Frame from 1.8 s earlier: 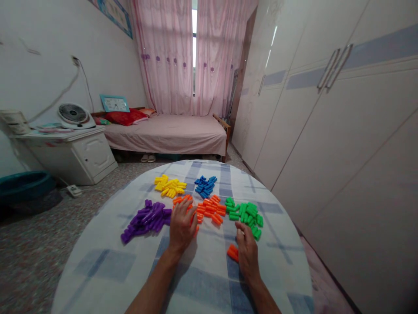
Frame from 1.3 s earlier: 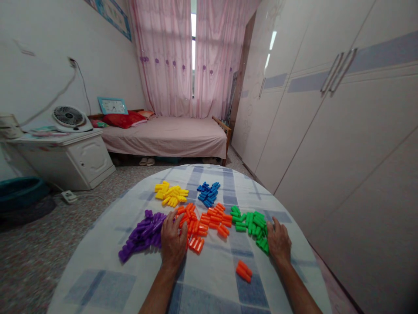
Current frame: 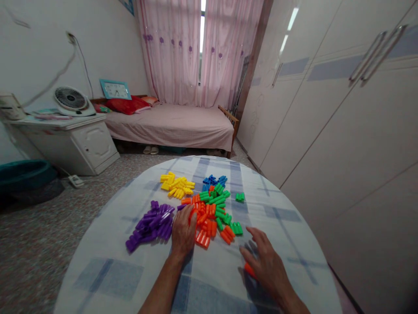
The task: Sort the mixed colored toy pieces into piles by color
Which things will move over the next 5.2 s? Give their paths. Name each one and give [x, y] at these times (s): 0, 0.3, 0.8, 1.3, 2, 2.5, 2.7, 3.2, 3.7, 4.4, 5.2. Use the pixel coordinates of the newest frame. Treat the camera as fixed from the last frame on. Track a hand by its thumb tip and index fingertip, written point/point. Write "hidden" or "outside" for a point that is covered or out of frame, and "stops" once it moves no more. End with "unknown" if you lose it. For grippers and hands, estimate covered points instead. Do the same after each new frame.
bunch of orange toy pieces: [205, 222] [205, 222] [205, 222] [205, 222] [205, 222] [205, 222] [205, 222] [215, 232] [213, 236] stops
bunch of purple toy pieces: [152, 224] [152, 224] [152, 224] [152, 224] [165, 223] [171, 216] [178, 219] [183, 211] [189, 218] [204, 220] [203, 222]
orange toy piece: [250, 269] [250, 265] [228, 233] hidden hidden hidden hidden hidden hidden hidden hidden
left hand: [193, 214]/[194, 207] [193, 215]/[195, 208] [193, 215]/[196, 209] [194, 215]/[196, 210] [160, 208]/[160, 197] [161, 212]/[159, 205] [168, 207]/[169, 203] [212, 197]/[214, 191] [164, 201]/[164, 196] [212, 197]/[213, 187] [174, 172]/[175, 173]
right hand: [244, 249]/[245, 229] [247, 265]/[244, 247] [231, 204]/[229, 197] [228, 207]/[225, 200] [231, 209]/[228, 201] stops

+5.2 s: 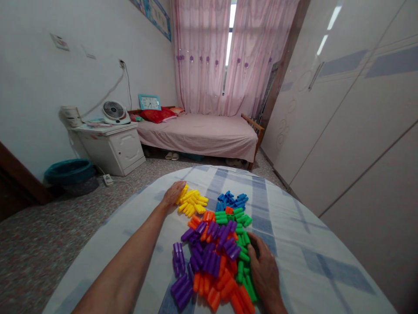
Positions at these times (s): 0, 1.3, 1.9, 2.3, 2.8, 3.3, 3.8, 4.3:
bunch of orange toy pieces: [219, 283] [219, 283] [219, 283] [219, 283] [219, 283] [229, 291] [235, 304] [227, 291]
bunch of green toy pieces: [241, 242] [241, 242] [241, 242] [241, 242] [241, 242] [251, 267] [257, 278] [264, 282]
bunch of purple toy pieces: [208, 251] [208, 251] [208, 251] [208, 251] [190, 271] [205, 279] [197, 281] [194, 269]
bunch of yellow toy pieces: [191, 201] [221, 227] [221, 227] [221, 227] [221, 227] [211, 233] [212, 235] [210, 233]
bunch of blue toy pieces: [232, 201] [235, 203] [232, 207] [232, 227] [222, 217] [222, 214] [226, 214] [220, 209]
left hand: [186, 184]/[187, 185] [247, 199]/[239, 187] [235, 209]/[241, 204] [232, 230]/[242, 226] [178, 236]/[177, 225] [203, 233]/[195, 219] [230, 248]/[231, 230] outside/[206, 272]
right hand: [252, 246]/[246, 235] [252, 248]/[247, 235] [252, 246]/[247, 235] [252, 245]/[247, 234] [259, 242]/[259, 227] [243, 243]/[242, 226] [251, 241]/[245, 225] [251, 240]/[245, 226]

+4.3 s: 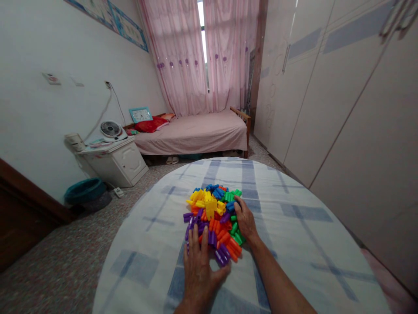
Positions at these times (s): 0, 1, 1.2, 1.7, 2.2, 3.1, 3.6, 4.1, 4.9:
bunch of green toy pieces: [234, 217] [234, 217] [234, 217] [234, 217] [233, 212] [204, 207] [216, 207] hidden hidden
bunch of purple toy pieces: [199, 231] [204, 227] [208, 228] [208, 238] [208, 238] [208, 238] [208, 238] hidden hidden
bunch of yellow toy pieces: [205, 203] [205, 203] [205, 203] [205, 201] [206, 201] [192, 198] [191, 198] [191, 198] hidden
left hand: [224, 268]/[206, 230] [190, 217]/[186, 211] [196, 210]/[194, 205] [189, 203]/[190, 197] [191, 208]/[189, 200] [197, 209]/[195, 198] [199, 211]/[201, 202] [195, 208]/[195, 198] [188, 204]/[186, 196]
right hand: [237, 203]/[234, 196] [237, 203]/[233, 197] [237, 203]/[233, 197] [241, 201]/[240, 195] [238, 193]/[238, 189] [205, 217]/[205, 201] [219, 266]/[227, 228] [208, 219]/[209, 202] [208, 178]/[209, 181]

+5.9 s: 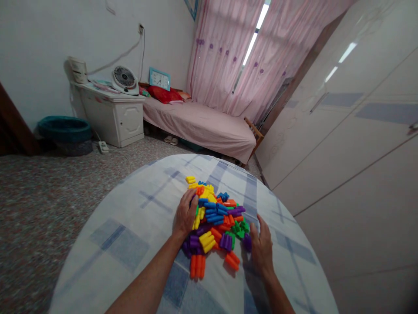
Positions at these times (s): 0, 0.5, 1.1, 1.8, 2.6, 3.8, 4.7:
bunch of blue toy pieces: [215, 211] [211, 219] hidden hidden hidden hidden hidden
left hand: [196, 198]/[197, 190] [203, 202]/[203, 194] [195, 197]/[195, 189] [196, 197]/[197, 191] [196, 198]/[199, 193] [141, 303]/[139, 265] [198, 272]/[195, 244]
right hand: [251, 224]/[253, 215] [237, 213]/[234, 207] [209, 184]/[205, 179] [206, 193]/[202, 189] [255, 212]/[254, 204] [245, 271]/[251, 252] [236, 278]/[239, 267]

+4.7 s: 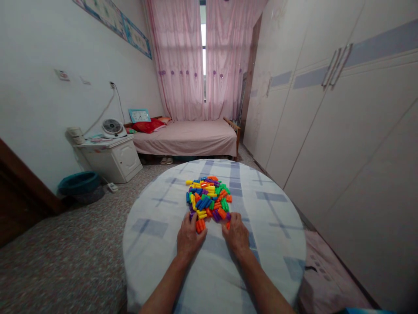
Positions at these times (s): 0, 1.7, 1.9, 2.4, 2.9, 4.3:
handful of purple and orange pieces: hidden [209, 223] [211, 221] [211, 209] hidden hidden
left hand: [203, 228]/[197, 214] [209, 225]/[206, 217] [211, 225]/[209, 216] [213, 212]/[213, 204] [193, 198]/[190, 191] [204, 215]/[200, 205]
right hand: [228, 223]/[229, 217] [215, 225]/[216, 211] [215, 224]/[213, 214] [213, 212]/[212, 204] [226, 201]/[226, 194] [228, 217]/[225, 209]

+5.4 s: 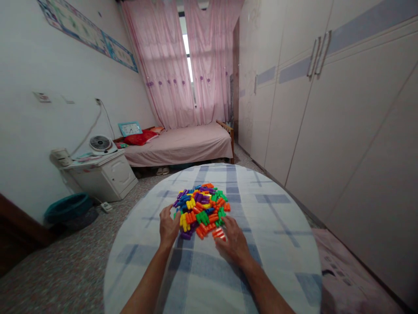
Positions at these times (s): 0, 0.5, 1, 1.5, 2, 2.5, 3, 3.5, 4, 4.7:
orange toy piece: [219, 234] [225, 231] [221, 217] [217, 205] hidden hidden hidden hidden hidden hidden
green toy piece: hidden [223, 217] [223, 217] [223, 217] [221, 220] [226, 221] [214, 195] [220, 193] stops
orange toy piece: hidden hidden hidden hidden hidden [222, 208] [222, 208] [220, 205] [226, 202] [218, 200]
left hand: [178, 211]/[174, 205] [179, 223]/[179, 217] stops

